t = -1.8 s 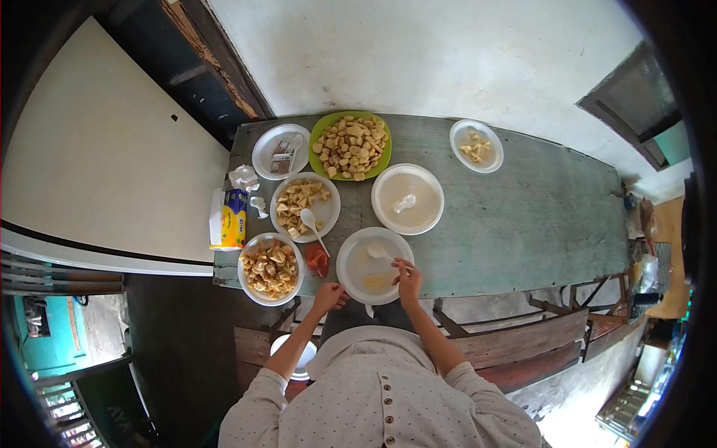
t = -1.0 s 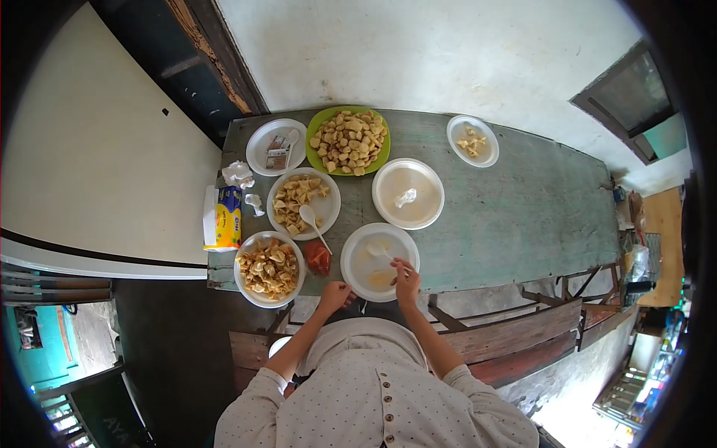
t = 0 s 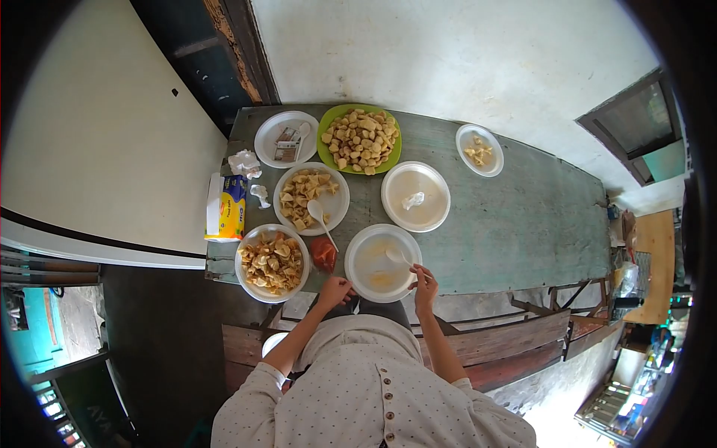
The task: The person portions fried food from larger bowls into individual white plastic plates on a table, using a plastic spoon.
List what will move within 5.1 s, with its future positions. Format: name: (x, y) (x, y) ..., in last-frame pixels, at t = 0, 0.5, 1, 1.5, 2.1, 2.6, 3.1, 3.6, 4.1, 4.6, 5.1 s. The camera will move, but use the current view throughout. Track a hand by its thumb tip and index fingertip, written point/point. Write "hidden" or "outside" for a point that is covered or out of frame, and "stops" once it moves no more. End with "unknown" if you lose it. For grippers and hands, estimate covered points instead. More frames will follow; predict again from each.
white plastic spoon: (402, 261) (397, 262) (394, 263) (401, 274) (409, 272) (418, 267) (420, 266) (418, 260) (411, 265) (400, 270) (424, 255)
left hand: (351, 281)/(352, 288) (351, 282)/(353, 288) (352, 282)/(353, 289) (351, 284)/(353, 290) (352, 284)/(354, 290) (352, 285)/(354, 290) (352, 284)/(354, 288) (350, 282)/(351, 287) (348, 281)/(348, 285) (348, 280)/(348, 285) (327, 259)/(325, 268)
right hand: (417, 269)/(411, 267) (413, 269)/(409, 267) (413, 269)/(407, 266) (423, 275)/(416, 274) (429, 275)/(423, 275) (436, 270)/(431, 269) (440, 266)/(434, 264) (439, 255)/(433, 258) (429, 251)/(426, 256) (420, 260)/(415, 264) (449, 255)/(441, 256)

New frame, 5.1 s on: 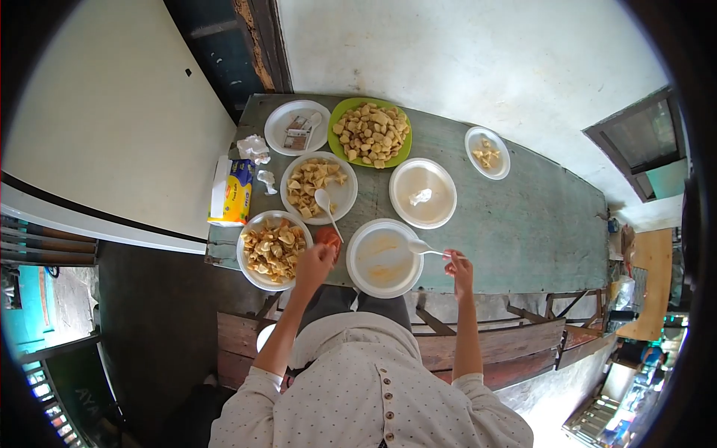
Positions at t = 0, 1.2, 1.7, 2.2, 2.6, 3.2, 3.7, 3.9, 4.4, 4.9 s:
white plastic spoon: (429, 251) (344, 196) (346, 209) (397, 240) (400, 245) (395, 209) (348, 193) (348, 191) (334, 203) (399, 227)
white plastic spoon: (327, 209) (297, 183) (298, 216) (355, 242) (365, 248) (339, 207) (309, 207) (299, 206) (289, 214) (353, 229)
spoonful of fried food: hidden hidden (329, 208) (382, 233) stops
left hand: (333, 247)/(330, 257) (300, 187)/(297, 191) (295, 227)/(294, 230) (349, 252)/(347, 252) (360, 259)/(357, 258) (334, 220)/(334, 213) (303, 217)/(303, 210) (293, 217)/(293, 211) (285, 225)/(285, 219) (343, 241)/(345, 234)
right hand: (454, 252)/(446, 253) (360, 195)/(356, 192) (365, 208)/(357, 210) (422, 244)/(413, 243) (419, 247)/(412, 246) (414, 219)/(408, 215) (363, 197)/(359, 194) (364, 194)/(358, 191) (352, 201)/(343, 201) (424, 232)/(416, 229)

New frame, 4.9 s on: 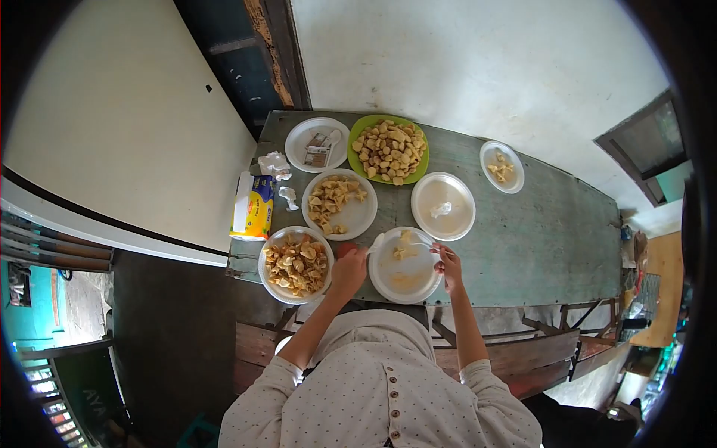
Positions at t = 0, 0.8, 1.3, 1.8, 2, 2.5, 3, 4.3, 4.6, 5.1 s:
white plastic spoon: (418, 243) (428, 244) (380, 194) (369, 203) (369, 199) (394, 232) (416, 283) (356, 216) (385, 237) (429, 284)
white plastic spoon: (373, 245) (375, 251) (308, 217) (324, 219) (330, 216) (351, 230) (385, 284) (328, 277) (348, 261) (390, 289)
spoonful of fried food: hidden hidden hidden hidden (356, 197) (382, 232) (402, 281) hidden (402, 279) (402, 279)
left hand: (364, 256)/(365, 250) (366, 260)/(366, 258) (303, 229)/(302, 226) (316, 230)/(316, 227) (321, 226)/(320, 223) (339, 239)/(340, 236) (375, 291)/(374, 289) (322, 290)/(322, 284) (338, 275)/(338, 268) (378, 296)/(378, 293)
right hand: (442, 247)/(434, 244) (443, 250)/(437, 247) (390, 203)/(387, 198) (385, 205)/(378, 204) (385, 204)/(378, 201) (422, 237)/(412, 237) (437, 285)/(432, 284) (376, 222)/(369, 219) (411, 245)/(402, 241) (451, 293)/(444, 290)

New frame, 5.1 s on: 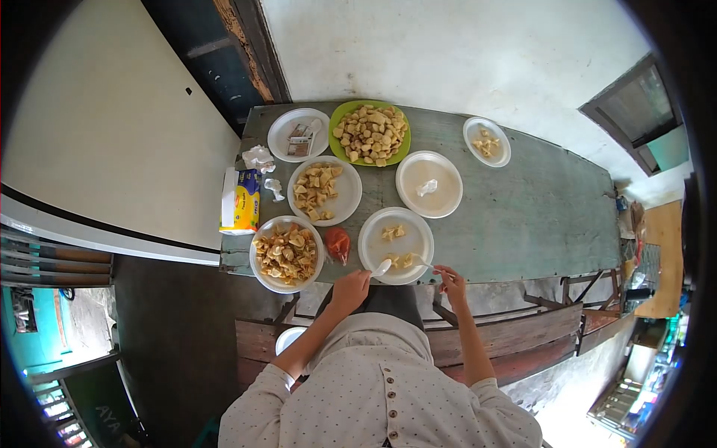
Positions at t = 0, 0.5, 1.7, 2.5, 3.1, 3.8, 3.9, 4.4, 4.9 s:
white plastic plate: (395, 245) (395, 245) (395, 245) (432, 257) (530, 195) (519, 153) (519, 153) (513, 149) (513, 149)
white plastic spoon: (420, 262) (418, 270) (345, 256) (371, 231) (451, 211) (469, 211) (471, 210) (468, 213) (440, 210)
white plastic spoon: (380, 270) (370, 274) (368, 239) (387, 223) (457, 200) (467, 198) (468, 196) (467, 198) (455, 214)
left hand: (368, 278)/(369, 274) (358, 284)/(357, 282) (363, 253)/(368, 261) (390, 230)/(394, 239) (471, 205)/(472, 213) (484, 201)/(484, 207) (485, 201)/(486, 206) (484, 203)/(485, 210) (465, 216)/(457, 223)
right hand: (443, 270)/(436, 267) (436, 278)/(431, 273) (377, 267)/(368, 259) (461, 274)/(464, 272) (538, 217)/(539, 220) (528, 173)/(531, 176) (529, 173)/(531, 175) (527, 172)/(526, 174) (464, 230)/(454, 233)

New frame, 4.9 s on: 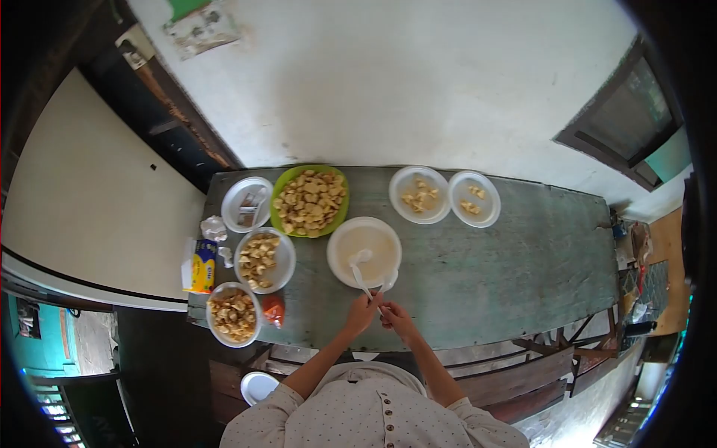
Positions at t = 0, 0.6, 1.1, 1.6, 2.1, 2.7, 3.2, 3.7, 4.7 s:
white plastic spoon: (363, 283) (282, 267) (276, 269) stops
white plastic spoon: (385, 284) (268, 273) (273, 260) stops
off-white disposable plate: (364, 252) (364, 252) (364, 252) (364, 252) (365, 252) (363, 256) (363, 263) (362, 279) (364, 288)
crumpled white tissue: (361, 256) (361, 256) (361, 256) (361, 264) (371, 241) (359, 228) (339, 250) (336, 275) (364, 261)
left hand: (380, 294)/(377, 299) (256, 294)/(257, 282) (267, 289)/(263, 277) (321, 282)/(319, 272) (333, 250)/(329, 235) (332, 264)/(327, 248) (329, 268)/(326, 253) (329, 285)/(325, 270) (333, 300)/(326, 280)
right hand: (381, 307)/(376, 308) (283, 287)/(286, 280) (341, 274)/(338, 260) (362, 264)/(358, 263) (365, 244)/(366, 239) (358, 232)/(357, 230) (340, 252)/(338, 250) (337, 280)/(335, 279) (364, 261)/(363, 259)

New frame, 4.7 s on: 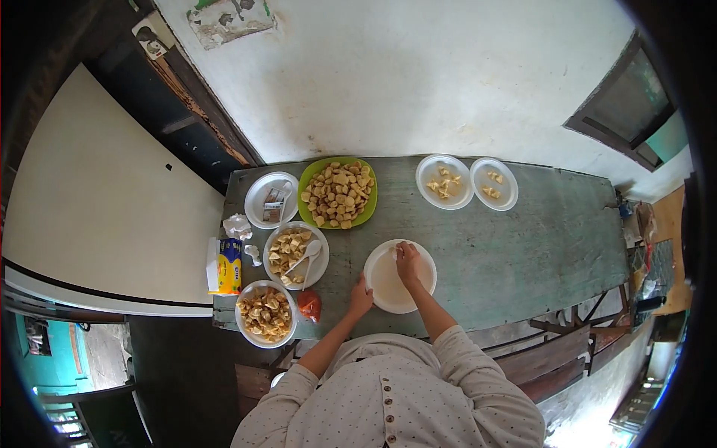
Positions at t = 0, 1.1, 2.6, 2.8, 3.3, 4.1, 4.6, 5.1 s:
crumpled white tissue: (399, 249) (397, 246) hidden hidden hidden (398, 318) (432, 287) (416, 281)
left hand: (371, 290)/(362, 271) (376, 274)/(369, 256) (386, 281)/(382, 261) (387, 281)/(384, 261) (386, 282)/(382, 265) (387, 284)/(384, 267) (382, 281)/(376, 264) (383, 281)/(376, 265)
right hand: (400, 248)/(399, 246) (403, 252)/(399, 247) (423, 286)/(420, 284) (422, 290)/(419, 288) (419, 299)/(417, 297) (396, 315)/(397, 315) (433, 281)/(433, 276) (417, 281)/(415, 277)

